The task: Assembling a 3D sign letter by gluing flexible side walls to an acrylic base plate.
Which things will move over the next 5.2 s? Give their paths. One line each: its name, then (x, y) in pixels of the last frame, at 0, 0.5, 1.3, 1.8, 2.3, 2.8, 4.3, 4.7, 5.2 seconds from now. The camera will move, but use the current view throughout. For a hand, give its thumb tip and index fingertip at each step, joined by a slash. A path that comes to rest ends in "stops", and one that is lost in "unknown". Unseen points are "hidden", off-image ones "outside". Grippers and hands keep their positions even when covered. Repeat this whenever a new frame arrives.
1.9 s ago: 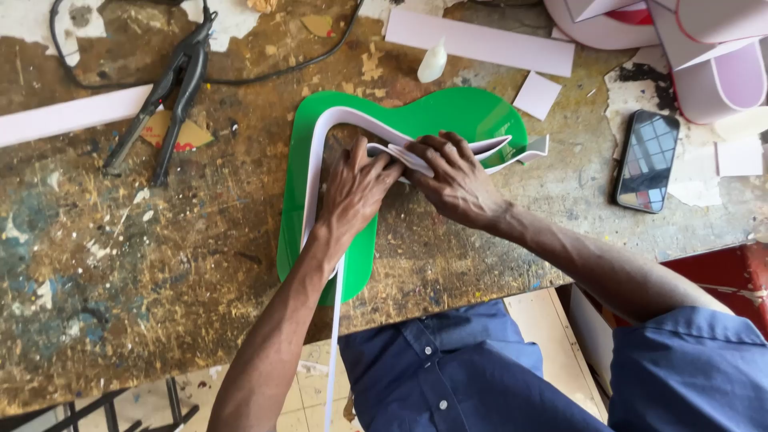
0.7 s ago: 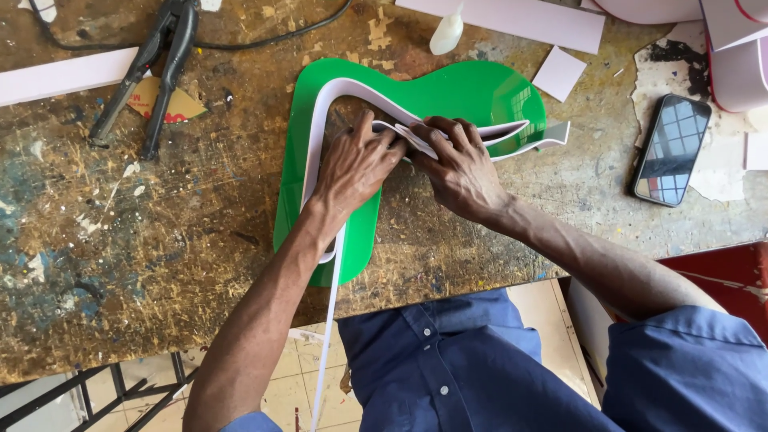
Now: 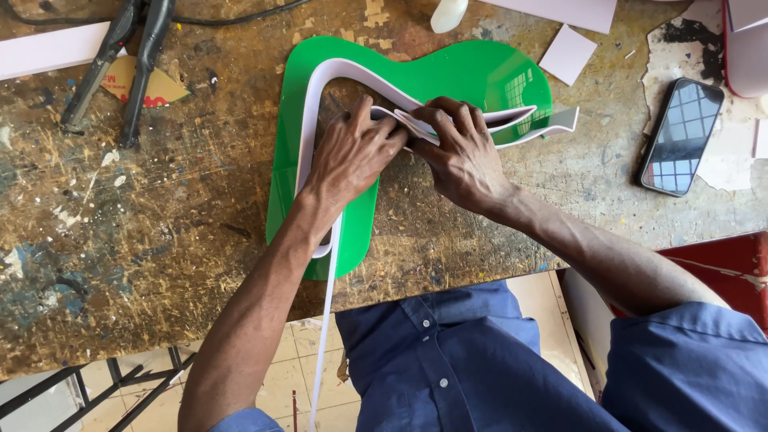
long white flexible side wall strip: (335, 238) (336, 254) (336, 244) (337, 243) (336, 251) (334, 267) (336, 266) (337, 263) (336, 255)
left hand: (375, 143)/(397, 141) (374, 126)/(379, 126) (377, 128)/(396, 117) (378, 135)/(396, 131) (376, 136)/(394, 130) (381, 133)/(392, 131) (381, 135)/(392, 132) (380, 135)/(391, 136) (382, 130)/(394, 127)
right hand: (415, 146)/(411, 144) (415, 145)/(414, 148) (422, 148)/(416, 147) (421, 148)/(415, 147) (423, 146)/(413, 145) (417, 146)/(409, 140) (429, 143)/(412, 139) (446, 154)/(433, 139) (433, 161)/(434, 141)

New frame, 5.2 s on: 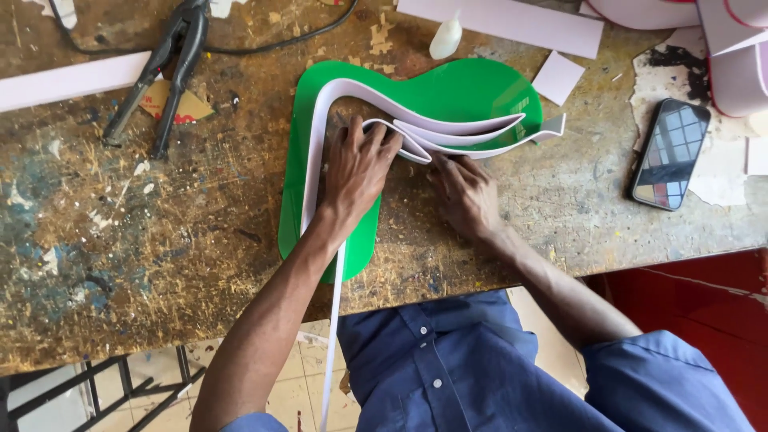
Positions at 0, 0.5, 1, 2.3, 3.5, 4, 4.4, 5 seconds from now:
long white flexible side wall strip: (340, 258) (336, 243) (340, 235) (340, 243) (324, 261) (318, 285) (324, 259) (315, 282)
left hand: (384, 144)/(394, 141) (355, 147)/(381, 140) (360, 144)/(382, 143) (365, 151)/(390, 140) (371, 160)/(395, 146) (376, 152)/(396, 148) (373, 156)/(395, 140) (370, 148)/(384, 138)
right hand: (431, 173)/(431, 155) (433, 173)/(442, 146) (434, 160)/(425, 142) (436, 157)/(426, 144) (465, 201)/(465, 182) (415, 175)/(418, 171) (422, 170)/(416, 169) (409, 176)/(410, 168)

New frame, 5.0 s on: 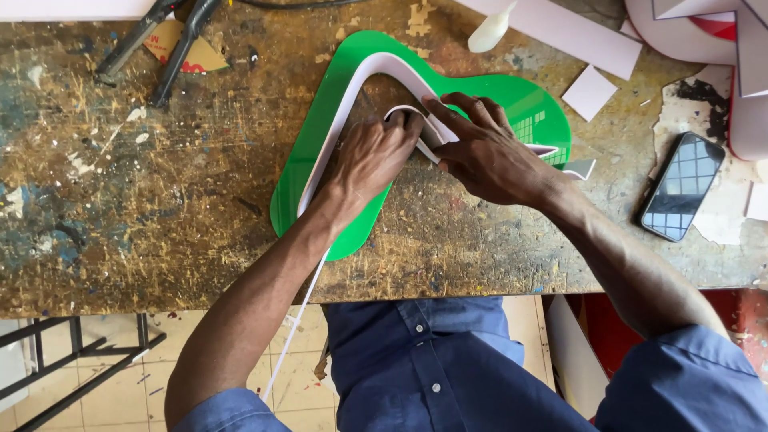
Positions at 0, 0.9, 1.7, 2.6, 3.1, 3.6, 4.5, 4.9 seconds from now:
small white glue bottle: (488, 32) (488, 32) (488, 32) (488, 32) (488, 32) (537, 72) (475, 146) (456, 129)
long white flexible side wall strip: (322, 264) (329, 240) (329, 240) (331, 241) (330, 240) (332, 234) (333, 226) (332, 226)
left hand: (399, 131)/(414, 124) (409, 125)/(418, 126) (409, 139)/(424, 130) (411, 141)/(421, 136) (408, 136)/(419, 134) (399, 148)/(421, 133) (405, 155)/(424, 139) (406, 168)/(421, 145)
right hand: (438, 168)/(440, 160) (433, 164)/(441, 163) (432, 157)/(441, 157) (436, 162)/(440, 154) (492, 66)/outside (536, 80)/(551, 47) (499, 164)/(474, 153) (480, 138)/(454, 143)

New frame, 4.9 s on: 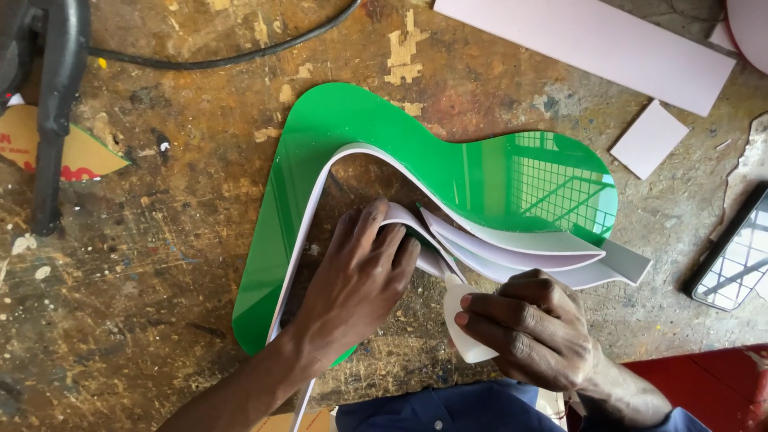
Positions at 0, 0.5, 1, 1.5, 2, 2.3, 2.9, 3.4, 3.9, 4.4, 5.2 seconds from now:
small white glue bottle: (466, 319) (457, 312) (445, 309) (457, 309) (447, 298) (574, 321) (485, 32) (478, 37) stops
long white flexible side wall strip: (308, 389) (307, 392) (301, 393) (296, 393) (407, 222) (294, 397) (314, 363) (313, 380) (313, 361) (313, 382) (314, 373)
left hand: (397, 270)/(413, 238) (391, 273)/(410, 245) (398, 267)/(402, 253) (402, 263)/(400, 252) (400, 277)/(407, 245) (399, 271)/(404, 244) (374, 242)/(411, 226) (374, 245)/(402, 230) (378, 231)/(396, 216) (386, 235)/(407, 220) (387, 242)/(407, 230)
right hand: (502, 344)/(461, 316) (496, 347)/(453, 310) (478, 346)/(444, 305) (476, 334)/(454, 293) (486, 328)/(448, 295) (554, 337)/(593, 298) (472, 67)/(487, 40) (458, 316)/(453, 303) (451, 306)/(451, 302) (451, 311)/(446, 305) (457, 293)/(440, 285)

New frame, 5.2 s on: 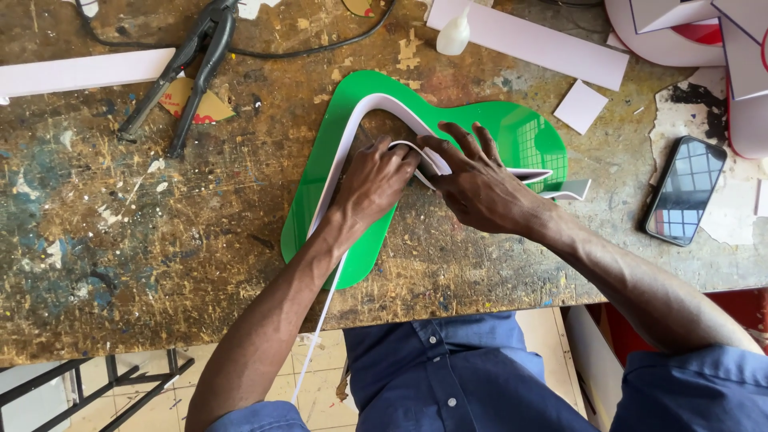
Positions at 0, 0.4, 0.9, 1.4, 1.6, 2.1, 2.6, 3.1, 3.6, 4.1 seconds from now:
long white flexible side wall strip: (340, 266) (336, 277) (338, 272) (341, 265) (345, 253) (348, 244) (346, 247) (348, 246) (358, 227) (364, 227)
left hand: (398, 170)/(412, 161) (401, 169)/(416, 157) (406, 164)/(422, 153) (408, 165)/(422, 153) (407, 165)/(422, 157) (405, 164)/(415, 160) (405, 168)/(415, 168) (407, 165)/(413, 173) (402, 160)/(421, 159) (382, 164)/(413, 162)
right hand: (447, 193)/(435, 187) (447, 192)/(439, 197) (445, 193)/(437, 196) (444, 194)/(436, 195) (446, 192)/(436, 195) (446, 191)/(434, 195) (441, 190)/(434, 193) (441, 194)/(433, 193) (448, 197)/(443, 187) (494, 180)/(478, 184)

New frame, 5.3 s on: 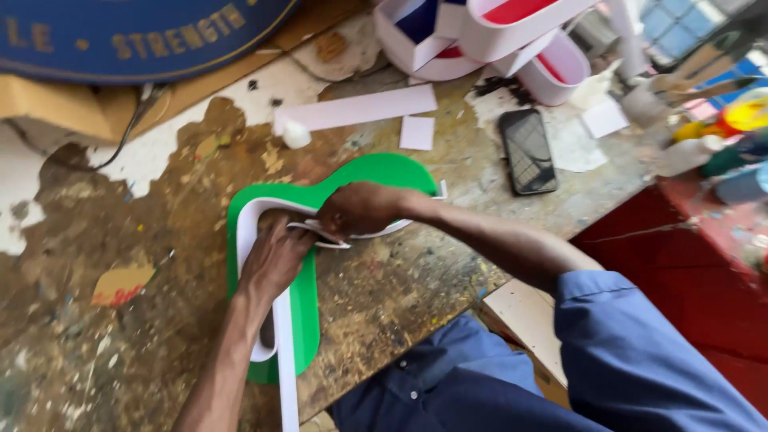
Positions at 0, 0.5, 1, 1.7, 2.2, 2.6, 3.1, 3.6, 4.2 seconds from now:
long white flexible side wall strip: (283, 322) (279, 323) (282, 325) (279, 347) (269, 343) (260, 359) (287, 221) (282, 223) (291, 384)
left hand: (297, 254)/(313, 239) (298, 248)/(317, 238) (302, 245)/(318, 240) (293, 235)/(297, 238) (300, 230)/(304, 231) (300, 232)/(307, 231) (304, 237)/(308, 230) (302, 241)/(305, 229) (304, 249)/(304, 235)
right hand: (337, 228)/(340, 238) (326, 244)/(326, 244) (326, 250)/(325, 252) (324, 246)/(324, 246) (325, 247)/(324, 246) (322, 248)/(322, 247) (328, 243)/(322, 243) (321, 248)/(323, 246) (321, 248)/(326, 246)

